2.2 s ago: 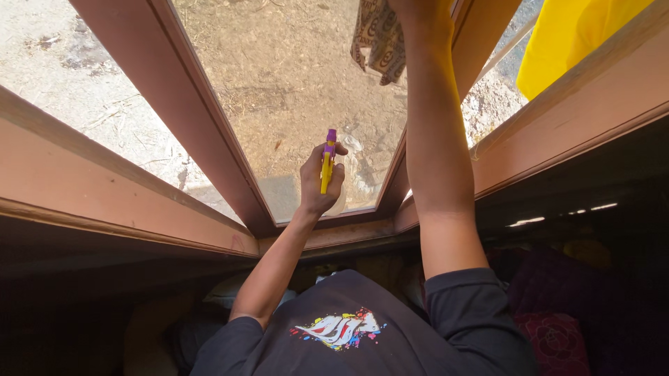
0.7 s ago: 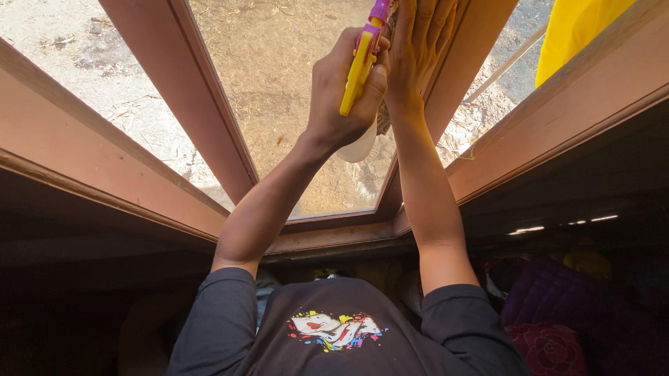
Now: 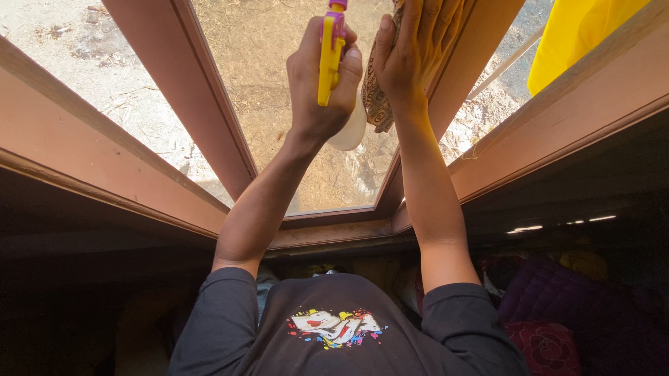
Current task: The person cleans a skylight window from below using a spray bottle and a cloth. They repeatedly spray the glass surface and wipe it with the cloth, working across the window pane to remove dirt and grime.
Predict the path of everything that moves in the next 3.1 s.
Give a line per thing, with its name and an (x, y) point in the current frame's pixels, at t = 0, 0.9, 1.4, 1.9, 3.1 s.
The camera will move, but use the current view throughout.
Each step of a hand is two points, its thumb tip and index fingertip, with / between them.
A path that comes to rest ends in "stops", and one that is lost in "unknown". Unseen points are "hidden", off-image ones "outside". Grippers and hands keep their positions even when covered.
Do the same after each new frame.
spray bottle with yellow and purple trigger head: (330, 75) (296, 82) (297, 90) (301, 100) (313, 106)
brown patterned cloth: (387, 65) (387, 64) (391, 68) (395, 76) hidden
left hand: (352, 48)/(349, 37) (312, 58)/(305, 42) (312, 68)/(307, 60) (316, 78)/(311, 67) (327, 92)/(322, 65)
right hand: (388, 16)/outside (396, 15)/outside (399, 28)/outside (406, 40)/(430, 9) unknown

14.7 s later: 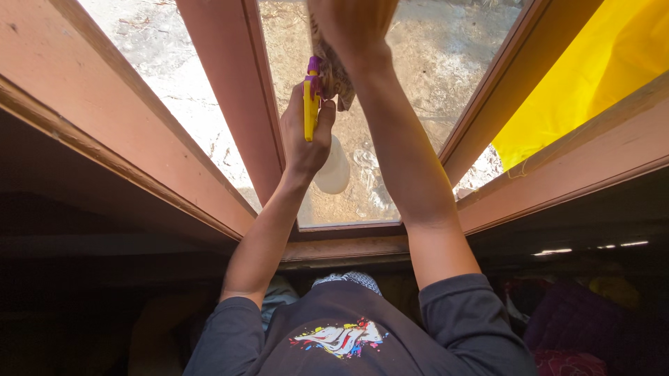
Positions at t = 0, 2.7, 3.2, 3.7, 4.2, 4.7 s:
spray bottle with yellow and purple trigger head: (313, 121) (347, 113) (355, 118) (348, 121) (350, 125) (353, 128)
brown patterned cloth: hidden hidden hidden (424, 77) (437, 85) (422, 81)
left hand: (328, 103)/(321, 87) (364, 102)/(363, 80) (375, 104)/(376, 81) (366, 109)/(367, 87) (371, 113)/(372, 92) (372, 118)/(375, 98)

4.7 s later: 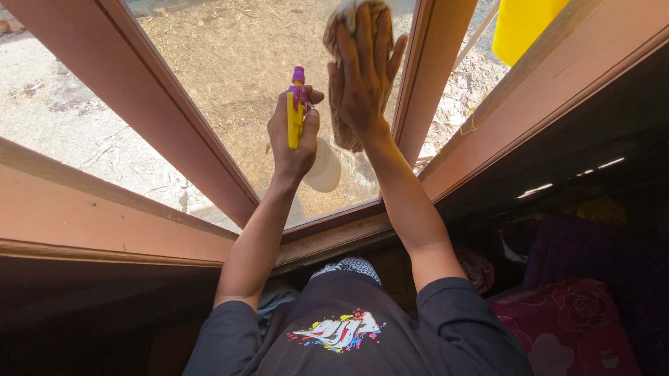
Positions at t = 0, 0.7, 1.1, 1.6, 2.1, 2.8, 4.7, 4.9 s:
spray bottle with yellow and purple trigger head: (297, 127) (295, 129) (293, 127) (288, 132) (266, 135) (263, 142) (237, 169) (226, 176)
brown patterned cloth: (353, 65) (354, 65) (342, 56) (339, 64) (330, 66) (294, 53) (246, 94) (240, 86)
left hand: (313, 113)/(310, 92) (312, 113)/(309, 91) (309, 113)/(307, 91) (305, 116)/(302, 96) (282, 117)/(278, 98) (279, 124)/(274, 103) (248, 149)/(240, 132) (238, 158)/(225, 139)
right hand: (338, 59)/(347, 27) (337, 51)/(343, 21) (332, 38)/(340, 6) (322, 19)/outside (314, 13)/outside (268, 55)/(256, 25) (199, 44)/(177, 21) (220, 77)/(204, 67)

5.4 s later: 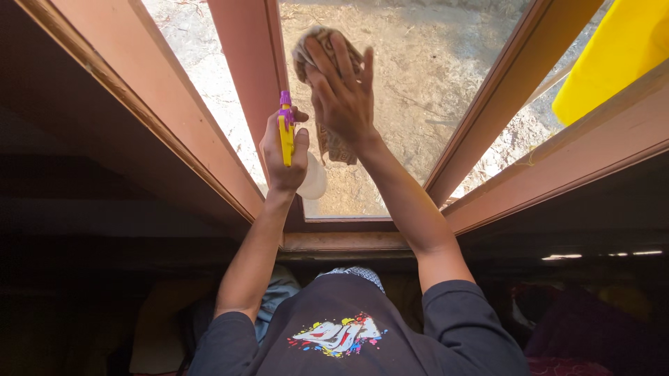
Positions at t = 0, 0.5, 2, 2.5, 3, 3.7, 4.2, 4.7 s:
spray bottle with yellow and purple trigger head: (287, 143) (298, 144) (350, 142) (355, 139) (362, 137) (352, 136) (333, 146) (313, 155)
brown patterned cloth: (330, 84) (342, 92) (430, 81) (437, 78) (437, 68) (424, 72) (406, 81) (371, 100)
left hand: (302, 130)/(295, 110) (313, 131)/(307, 112) (366, 133)/(366, 113) (372, 131)/(372, 111) (379, 132)/(380, 111) (369, 129)/(369, 107) (350, 137)/(350, 116) (329, 145)/(325, 125)
right hand: (317, 73)/(308, 62) (330, 79)/(325, 71) (418, 70)/(428, 54) (425, 71)/(436, 54) (431, 58)/(441, 39) (415, 56)/(423, 39) (394, 66)/(399, 49) (357, 96)/(357, 80)

